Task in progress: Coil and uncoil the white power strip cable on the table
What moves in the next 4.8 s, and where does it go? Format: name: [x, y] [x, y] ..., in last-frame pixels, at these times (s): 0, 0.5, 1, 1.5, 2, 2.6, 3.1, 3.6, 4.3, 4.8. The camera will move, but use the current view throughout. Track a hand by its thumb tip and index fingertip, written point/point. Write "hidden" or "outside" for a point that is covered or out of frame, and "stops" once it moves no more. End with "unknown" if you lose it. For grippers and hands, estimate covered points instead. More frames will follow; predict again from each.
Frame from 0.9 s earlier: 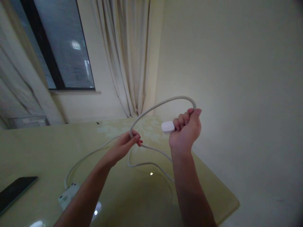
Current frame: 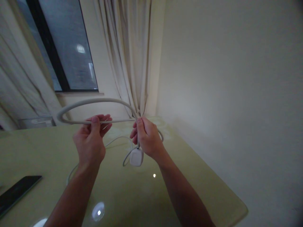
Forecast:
white power strip with cable and plug: [123, 123] [136, 131] [141, 138] [138, 135] [147, 141] [145, 124] [125, 125] [121, 144] [117, 143] [115, 139]
left hand: [97, 115]/[102, 117] [127, 126]/[129, 128] [149, 162]/[151, 160] [148, 150]/[152, 147] [149, 150]/[147, 132] [137, 136]/[139, 142] [86, 113]/[92, 123] [130, 130]/[132, 128] [120, 136]/[113, 122] [123, 125]/[120, 121]
right hand: [136, 117]/[134, 128] [156, 106]/[151, 113] [159, 105]/[153, 112] [155, 107]/[148, 113] [150, 120]/[148, 134] [171, 103]/[169, 115] [151, 121]/[154, 127] [122, 152]/[116, 152] [141, 137]/[145, 138] [159, 109]/[158, 114]

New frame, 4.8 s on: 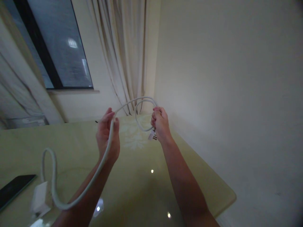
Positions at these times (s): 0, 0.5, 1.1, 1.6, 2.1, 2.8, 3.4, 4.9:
white power strip with cable and plug: [111, 136] [143, 150] [138, 131] [134, 134] [126, 140] [130, 134] [127, 131] [101, 144]
left hand: [118, 121]/[116, 117] [167, 152]/[171, 175] [143, 130]/[141, 125] [124, 121]/[128, 119] [104, 120]/[111, 122] [128, 121]/[129, 119] [113, 119]/[128, 117] [95, 117]/[95, 123]
right hand: [155, 105]/[154, 111] [178, 99]/[174, 106] [165, 98]/[164, 107] [157, 102]/[154, 107] [152, 104]/[148, 110] [159, 104]/[159, 114] [153, 111]/[150, 123] [105, 140]/[114, 126]

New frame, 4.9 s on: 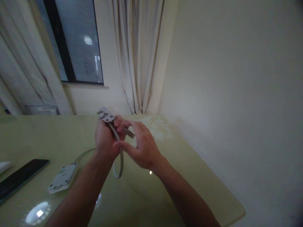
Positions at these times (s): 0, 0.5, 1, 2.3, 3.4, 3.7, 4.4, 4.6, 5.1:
white power strip with cable and plug: [115, 139] [135, 139] [154, 128] [130, 140] [148, 128] [151, 122] [154, 134] stops
right hand: [119, 136]/[127, 123] [142, 116]/[141, 126] [172, 105]/[170, 114] [141, 122]/[144, 125] [158, 108]/[161, 120] [171, 105]/[167, 119] [164, 125]/[163, 127] [164, 124]/[166, 126] [161, 135]/[162, 132]

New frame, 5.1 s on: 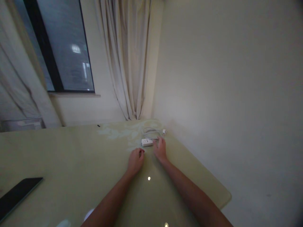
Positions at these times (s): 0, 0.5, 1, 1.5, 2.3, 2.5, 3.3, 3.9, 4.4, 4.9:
white power strip with cable and plug: [151, 137] [151, 137] [151, 137] [151, 137] [151, 137] [151, 138] [148, 140] [146, 142] [134, 134] [133, 135]
left hand: [142, 151]/[144, 152] [141, 149]/[141, 157] [141, 150]/[136, 159] [137, 149]/[131, 160] [141, 157]/[136, 167] [141, 156]/[136, 167] [141, 156]/[137, 165] [141, 155]/[137, 165] [128, 150]/[129, 160] [140, 133]/[136, 129]
right hand: [156, 138]/[157, 136] [150, 145]/[151, 148] [147, 148]/[150, 154] [150, 146]/[153, 153] [154, 130]/[154, 132] [156, 135]/[158, 135] unknown

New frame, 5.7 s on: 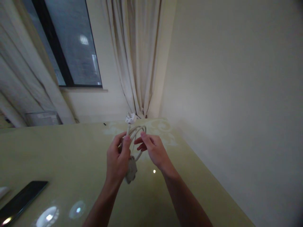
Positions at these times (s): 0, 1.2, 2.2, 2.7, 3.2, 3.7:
white power strip with cable and plug: [134, 146] [150, 134] [147, 147] [145, 153] [159, 148] [161, 137]
left hand: [129, 137]/[129, 134] [84, 142]/[81, 143] unknown
right hand: [141, 131]/[134, 142] [169, 128]/[165, 138] [160, 125]/[152, 139] [154, 126]/[149, 134] [175, 119]/[173, 123] [187, 121]/[187, 121]

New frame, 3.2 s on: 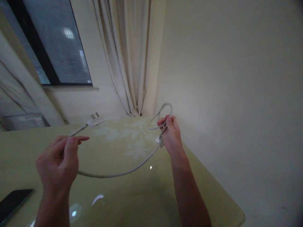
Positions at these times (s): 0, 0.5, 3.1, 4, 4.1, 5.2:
white power strip with cable and plug: [152, 145] [154, 134] [134, 134] [137, 141] [138, 143] [136, 145]
left hand: [74, 137]/[85, 136] [122, 150]/[122, 138] [102, 148]/[94, 126] [123, 140]/[124, 131] [135, 145]/[139, 140] [135, 146]/[135, 147]
right hand: [167, 115]/[166, 119] [178, 116]/[179, 117] [158, 97]/[157, 103] [146, 136]/[141, 134] [142, 139]/[137, 152] [152, 125]/[147, 135]

